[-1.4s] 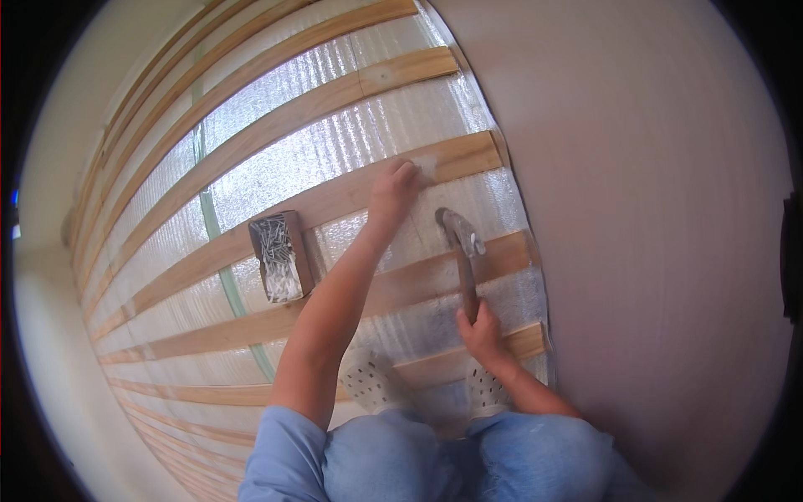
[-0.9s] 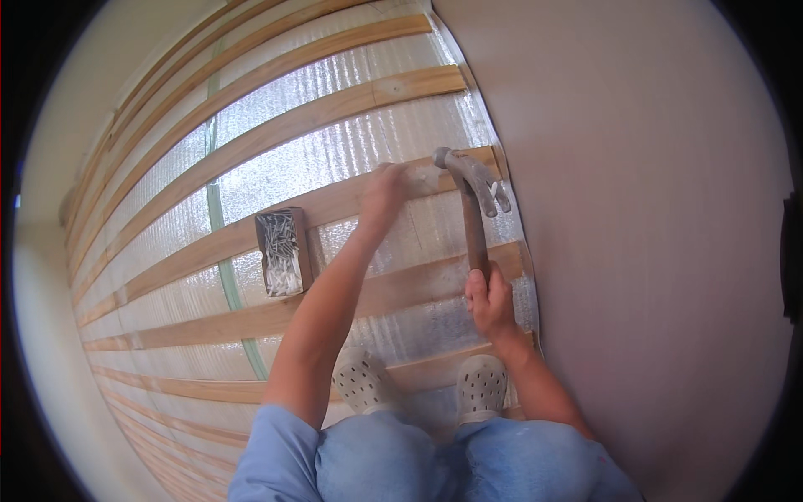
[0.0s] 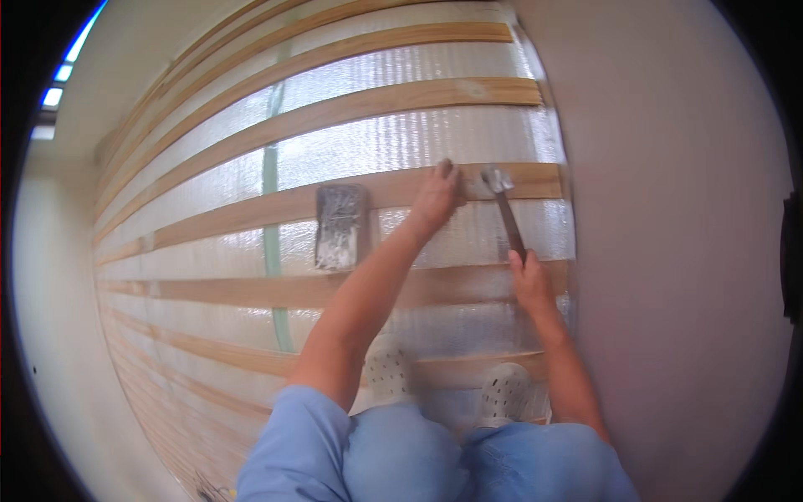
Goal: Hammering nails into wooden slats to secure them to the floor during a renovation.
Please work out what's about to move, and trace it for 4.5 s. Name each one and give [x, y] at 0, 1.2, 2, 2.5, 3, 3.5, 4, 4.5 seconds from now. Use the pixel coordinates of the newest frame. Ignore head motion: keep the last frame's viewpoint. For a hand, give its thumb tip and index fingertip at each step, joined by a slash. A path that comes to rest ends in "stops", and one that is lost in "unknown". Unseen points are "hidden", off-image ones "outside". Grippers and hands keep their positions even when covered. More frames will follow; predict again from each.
claw hammer with wooden handle: [507, 213] [509, 264] [513, 258] [538, 215] [530, 201] [570, 202] [618, 224] [597, 279]
left hand: [461, 201]/[459, 168] [424, 191]/[420, 186] [488, 186]/[486, 182] [486, 188]/[485, 177] [447, 206]/[440, 167] [447, 204]/[441, 165] [450, 208]/[444, 167] [455, 207]/[448, 165]
right hand: [513, 255]/[522, 261] [508, 304]/[515, 306] [511, 303]/[513, 307] [530, 274]/[524, 284] [527, 264]/[524, 269] [538, 264]/[533, 268] [552, 272]/[542, 268] [558, 289]/[549, 274]

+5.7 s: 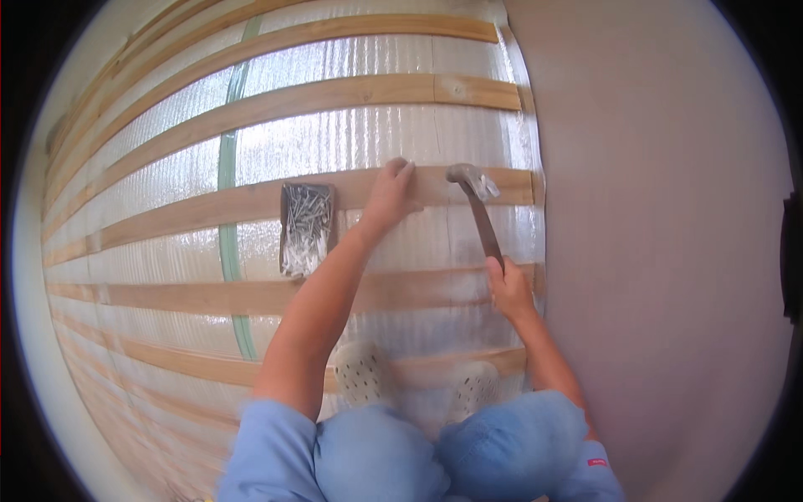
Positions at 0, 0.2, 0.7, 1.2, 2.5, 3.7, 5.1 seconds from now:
claw hammer with wooden handle: [481, 216] [540, 238] [513, 214] [536, 268] [473, 172] [465, 197] [484, 202]
small cardboard box of nails: [306, 230] [306, 230] [306, 230] [306, 230] [327, 202] [311, 157] [301, 166]
left hand: [419, 206]/[415, 162] [428, 203]/[424, 160] [432, 203]/[427, 160] [427, 202]/[421, 165] [351, 240]/[289, 203] [326, 179]/[282, 154] [454, 89]/[451, 88]
right hand: [495, 262]/[495, 269] [508, 272]/[508, 277] [515, 255]/[519, 269] [531, 311]/[534, 325] [462, 209]/[466, 213] [461, 238]/[467, 241] [477, 238]/[483, 239]

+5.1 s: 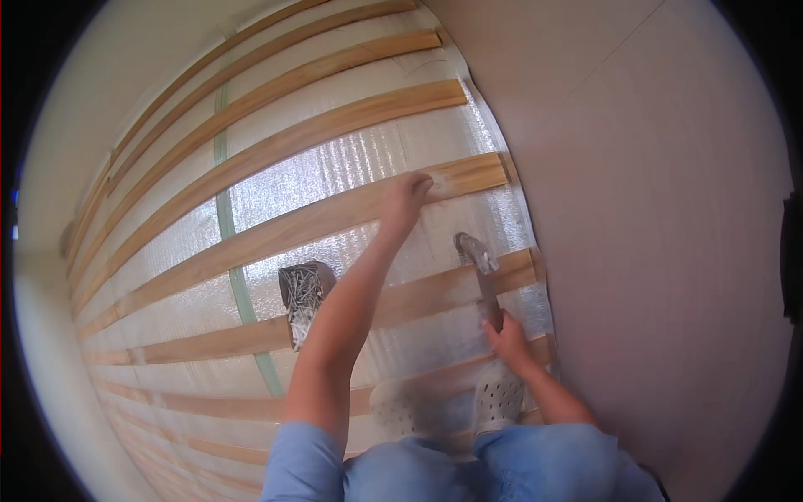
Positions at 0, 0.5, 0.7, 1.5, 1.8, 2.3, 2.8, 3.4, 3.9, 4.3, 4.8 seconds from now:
claw hammer with wooden handle: [486, 282] [485, 288] [487, 284] [478, 208] [473, 206] [471, 242] [478, 256] [474, 258] [483, 257] [475, 265] [478, 272]
small metal nail: hidden hidden hidden hidden hidden hidden hidden hidden hidden [401, 192] [434, 181]
left hand: [428, 186]/[426, 183] [433, 190]/[434, 183] [436, 193]/[438, 186] [407, 210]/[400, 180] [406, 207]/[402, 179] [406, 210]/[400, 192] [296, 289]/[294, 284] [313, 309]/[311, 307] [322, 274]/[318, 268] [406, 198]/[407, 194] [434, 184]/[433, 183]
right hand: [485, 321]/[492, 317] [484, 326]/[492, 321] [485, 327]/[492, 320] [489, 253]/[487, 263] [484, 246]/[484, 259] [480, 276]/[485, 285] [487, 290]/[491, 303] [483, 292]/[488, 303] [493, 290]/[495, 305] [486, 300]/[490, 307] [485, 306]/[488, 309]

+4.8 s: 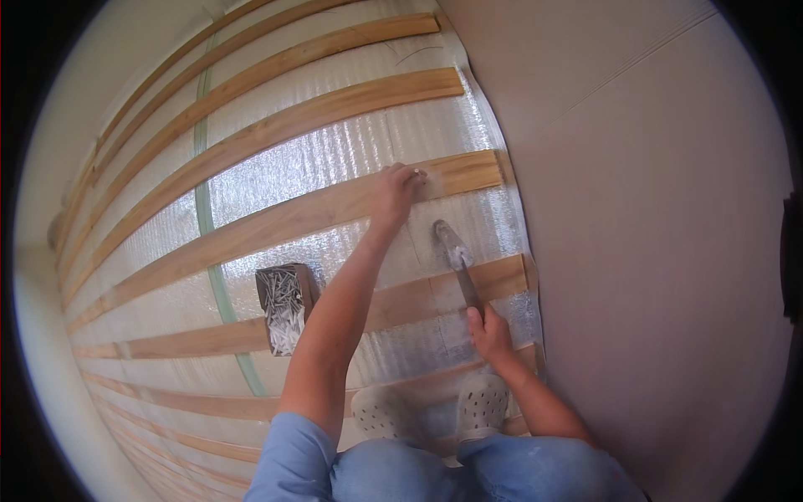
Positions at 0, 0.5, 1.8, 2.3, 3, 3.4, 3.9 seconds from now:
claw hammer with wooden handle: [464, 274] [473, 219] [461, 202] [510, 195] [470, 190] [496, 180] [474, 210]
left hand: [420, 180]/[420, 178] [423, 186]/[423, 182] [376, 213]/[364, 176] stops
right hand: [469, 311]/[473, 313] [478, 266]/[477, 279] [483, 253]/[478, 266] [499, 267]/[485, 270] [477, 240]/[476, 263] [491, 236]/[481, 254] [487, 252]/[484, 276]

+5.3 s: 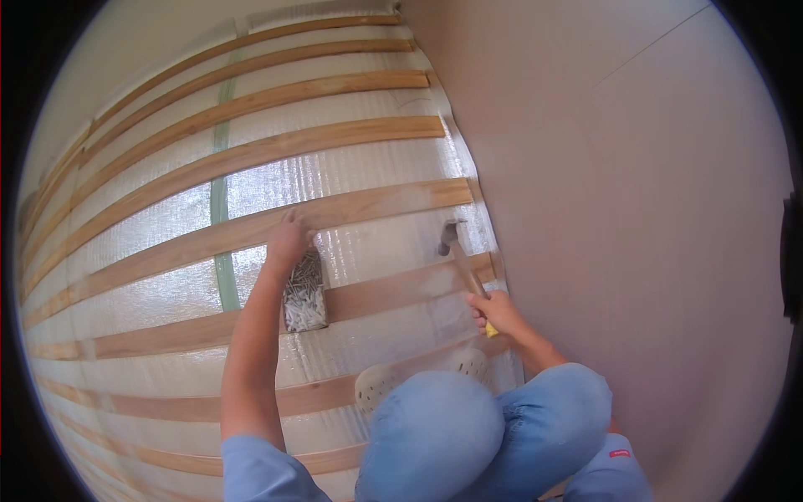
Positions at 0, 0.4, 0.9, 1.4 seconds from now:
claw hammer with wooden handle: [468, 274] [481, 200] [393, 138] [361, 165]
small cardboard box of nails: [304, 289] [306, 286] [286, 267] [264, 205]
left hand: [312, 234]/[304, 221] [336, 280]/[290, 247] [302, 271]/[271, 236] [277, 208]/[249, 184]
right hand: [470, 296]/[477, 307] [480, 234]/[480, 242] [397, 173]/[397, 183] [366, 194]/[371, 203]

